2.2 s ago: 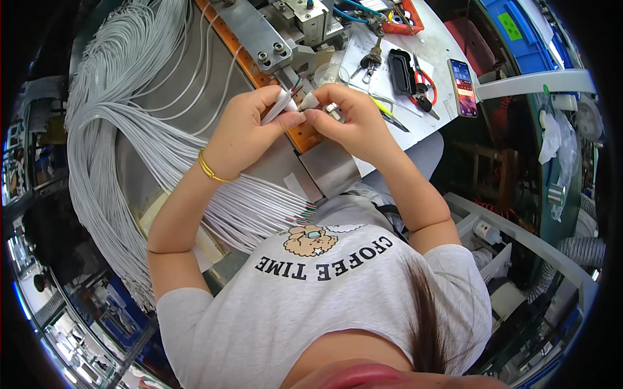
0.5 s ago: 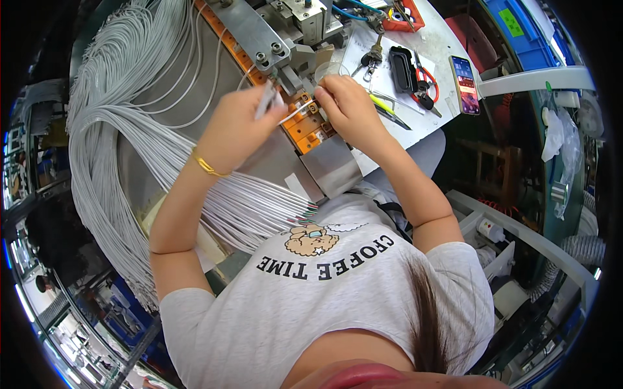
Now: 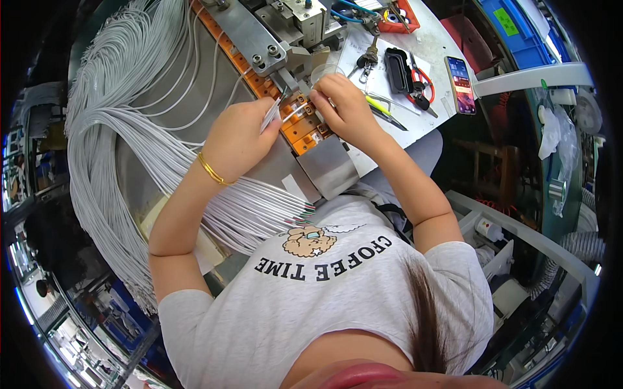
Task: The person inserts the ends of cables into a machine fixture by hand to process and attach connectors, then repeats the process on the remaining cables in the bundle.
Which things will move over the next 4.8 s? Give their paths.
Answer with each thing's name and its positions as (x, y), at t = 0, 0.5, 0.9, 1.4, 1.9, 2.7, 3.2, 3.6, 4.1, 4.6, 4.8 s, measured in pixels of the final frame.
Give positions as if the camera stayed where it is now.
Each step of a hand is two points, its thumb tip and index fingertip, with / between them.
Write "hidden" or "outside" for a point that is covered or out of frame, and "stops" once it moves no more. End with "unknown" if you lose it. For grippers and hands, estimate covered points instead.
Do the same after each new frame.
white cable: (294, 112) (245, 59) (198, 15) stops
white cable: hidden (287, 114) (286, 113) (285, 112) (293, 112) (214, 41) stops
handful of metal connectors: hidden (335, 103) (325, 111) (325, 109) (326, 110) (327, 112) (329, 111) (329, 110) (328, 109) (333, 106) (334, 105)
left hand: (276, 123)/(270, 118) (292, 118)/(282, 121) (292, 118)/(282, 118) (294, 111)/(288, 119) (283, 120)/(273, 116) (296, 119)/(283, 123) (300, 115)/(290, 118) (295, 111)/(293, 115) (296, 112)/(290, 116) (279, 96)/(270, 103) (277, 123)/(269, 121)
right hand: (313, 90)/(322, 94) (314, 92)/(321, 92) (304, 116)/(305, 108) (304, 105)/(306, 97) (310, 92)/(316, 102) (306, 114)/(307, 107) (307, 106)/(313, 104) (306, 104)/(308, 103) (307, 109)/(311, 104) (319, 91)/(325, 95) (310, 93)/(320, 98)

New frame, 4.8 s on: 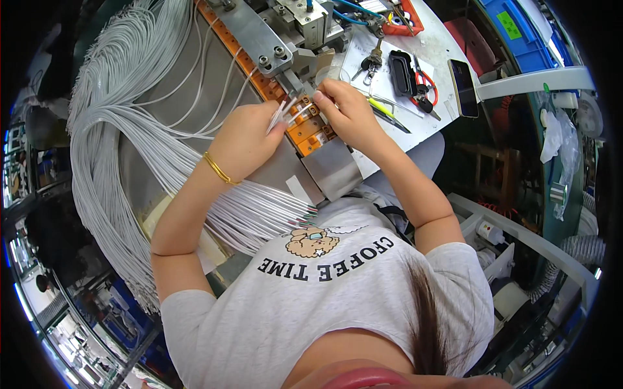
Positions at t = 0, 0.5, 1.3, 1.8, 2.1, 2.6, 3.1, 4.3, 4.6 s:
white cable: (297, 115) (269, 83) (212, 25) stops
white cable: hidden (292, 116) (294, 114) (299, 111) (298, 113) (224, 39) stops
white cable: hidden hidden hidden hidden hidden (294, 115) (296, 114) (298, 112) (224, 40)
left hand: (282, 124)/(274, 121) (301, 117)/(287, 126) (302, 121)/(294, 119) (290, 119)/(278, 118) (301, 112)/(290, 117) (300, 121)/(291, 119) (295, 111)/(290, 118) (286, 113)/(278, 112) (299, 119)/(290, 125)
right hand: (315, 94)/(326, 99) (321, 93)/(326, 98) (313, 106)/(315, 103) (319, 95)/(327, 96) (324, 93)/(331, 94) (313, 119)/(316, 110) (318, 112)/(323, 105) (323, 91)/(329, 102) (315, 100)/(326, 102)

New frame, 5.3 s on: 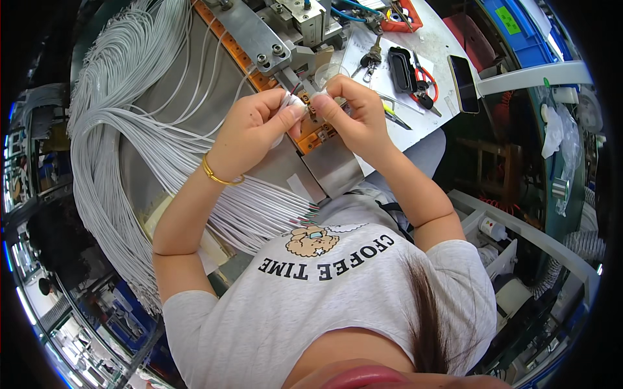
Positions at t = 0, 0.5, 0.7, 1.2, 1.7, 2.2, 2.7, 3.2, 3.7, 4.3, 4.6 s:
white cable: (295, 112) (299, 111) (299, 112) (228, 58) stops
white cable: hidden hidden hidden (292, 115) (294, 115) (297, 112) (297, 111) (297, 111) (247, 75) stops
white cable: hidden (284, 106) (283, 104) (287, 107) (285, 107) (283, 107) (280, 100) (281, 112) (293, 113) stops
handful of metal connectors: (343, 105) (338, 108) (336, 109) (331, 112) (335, 105) hidden hidden hidden (334, 114) hidden hidden
left hand: (303, 110)/(305, 118) (284, 123)/(279, 123) (289, 117)/(281, 119) (299, 117)/(288, 125) (299, 117)/(295, 124) (284, 124)/(276, 123) (282, 111)/(275, 112) (284, 120)/(276, 116) (300, 121)/(295, 123) (300, 122)/(299, 126) (298, 118)/(293, 118)
right hand: (314, 105)/(325, 106) (318, 92)/(323, 98) (317, 90)/(322, 104) (310, 112)/(313, 106) (316, 108)/(320, 100) (318, 96)/(324, 97) (318, 91)/(324, 101) (318, 95)/(325, 105) (313, 116)/(315, 109) (316, 118)/(312, 108) (318, 101)/(321, 97)

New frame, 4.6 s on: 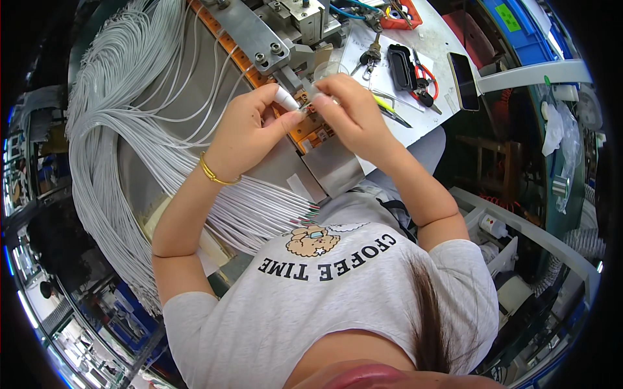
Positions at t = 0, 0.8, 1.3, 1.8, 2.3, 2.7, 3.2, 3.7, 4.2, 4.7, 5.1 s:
bundle of white cables: (257, 209) (257, 209) (257, 209) (257, 209) (257, 209) (243, 195) (249, 198) (276, 181) (253, 97) (276, 99) (274, 98)
white cable: (295, 113) (256, 104) (256, 104) (256, 104) (256, 104) (256, 104) (256, 104) (256, 104) hidden hidden hidden
left hand: (298, 117)/(292, 117) (189, 55)/(183, 41) (183, 7)/(168, 3) (77, 59)/(76, 79) (226, 192)/(233, 179) (134, 113)/(143, 97) (140, 131)/(142, 121) (273, 182)/(271, 165) (273, 127)/(271, 131) (284, 121)/(281, 123) (291, 116)/(287, 113)
right hand: (317, 100)/(321, 95) (330, 90)/(334, 98) (314, 167)/(314, 168) (314, 171)/(316, 169) (291, 213)/(283, 209) (317, 201)/(312, 200) (339, 185)/(339, 183) (352, 142)/(347, 135) (291, 104)/(286, 99) (301, 111)/(299, 104) (303, 105)/(304, 99)

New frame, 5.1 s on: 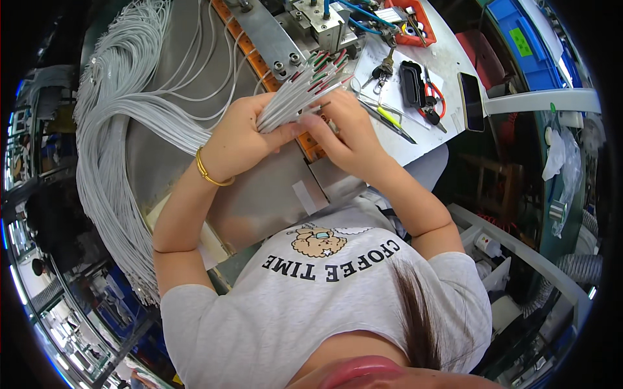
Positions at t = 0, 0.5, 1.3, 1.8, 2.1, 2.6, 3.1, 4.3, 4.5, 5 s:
bundle of white cables: (286, 103) (289, 108) (296, 111) (278, 105) (285, 109) (281, 101) (284, 110) (280, 107) (280, 108) (276, 100)
white cable: (295, 120) (306, 120) (308, 123) (251, 63) (251, 63) (251, 63) (251, 63) hidden hidden hidden
left hand: (303, 125)/(298, 121) (288, 126)/(288, 119) (291, 130)/(289, 124) (296, 129)/(291, 130) (300, 136)/(299, 130) (299, 122)/(296, 119) (300, 128)/(298, 123) (297, 134)/(295, 123) stops
right hand: (315, 115)/(316, 110) (326, 101)/(330, 106) (329, 101)/(328, 109) (315, 116)/(316, 112) (314, 131)/(315, 118) (312, 123)/(317, 119) (309, 117)/(311, 118) (311, 125)/(312, 115) (313, 131)/(314, 121) (317, 125)/(318, 116)

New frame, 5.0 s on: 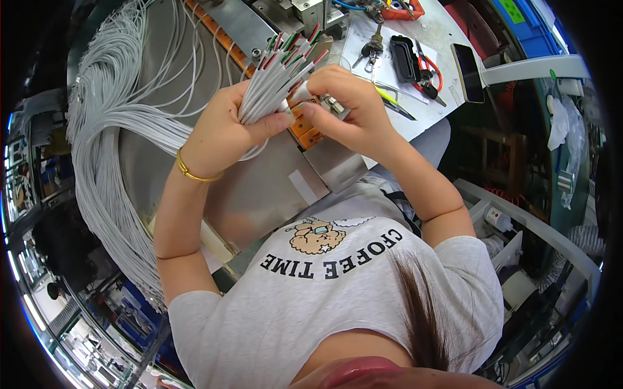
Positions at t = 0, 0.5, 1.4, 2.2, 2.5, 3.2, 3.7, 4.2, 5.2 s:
bundle of white cables: (266, 90) (258, 80) (285, 99) (290, 101) (266, 82) (266, 86) (271, 93) (272, 96) (283, 100)
white cable: (289, 110) (286, 104) hidden hidden (295, 107) (233, 58) hidden hidden hidden
left hand: (291, 121)/(286, 109) (289, 113)/(283, 102) (282, 120)/(280, 110) (279, 122)/(277, 110) (276, 107)/(274, 101) (282, 113)/(280, 107) (294, 120)/(292, 110) (288, 114)/(286, 111) (283, 116)/(278, 113)
right hand: (307, 111)/(308, 100) (306, 108)/(307, 98) (317, 85)/(312, 89) (317, 86)/(319, 88) (318, 81)/(325, 88) (313, 94)/(320, 90) (303, 117)/(304, 105) (302, 103)/(300, 101) (315, 88)/(310, 86)

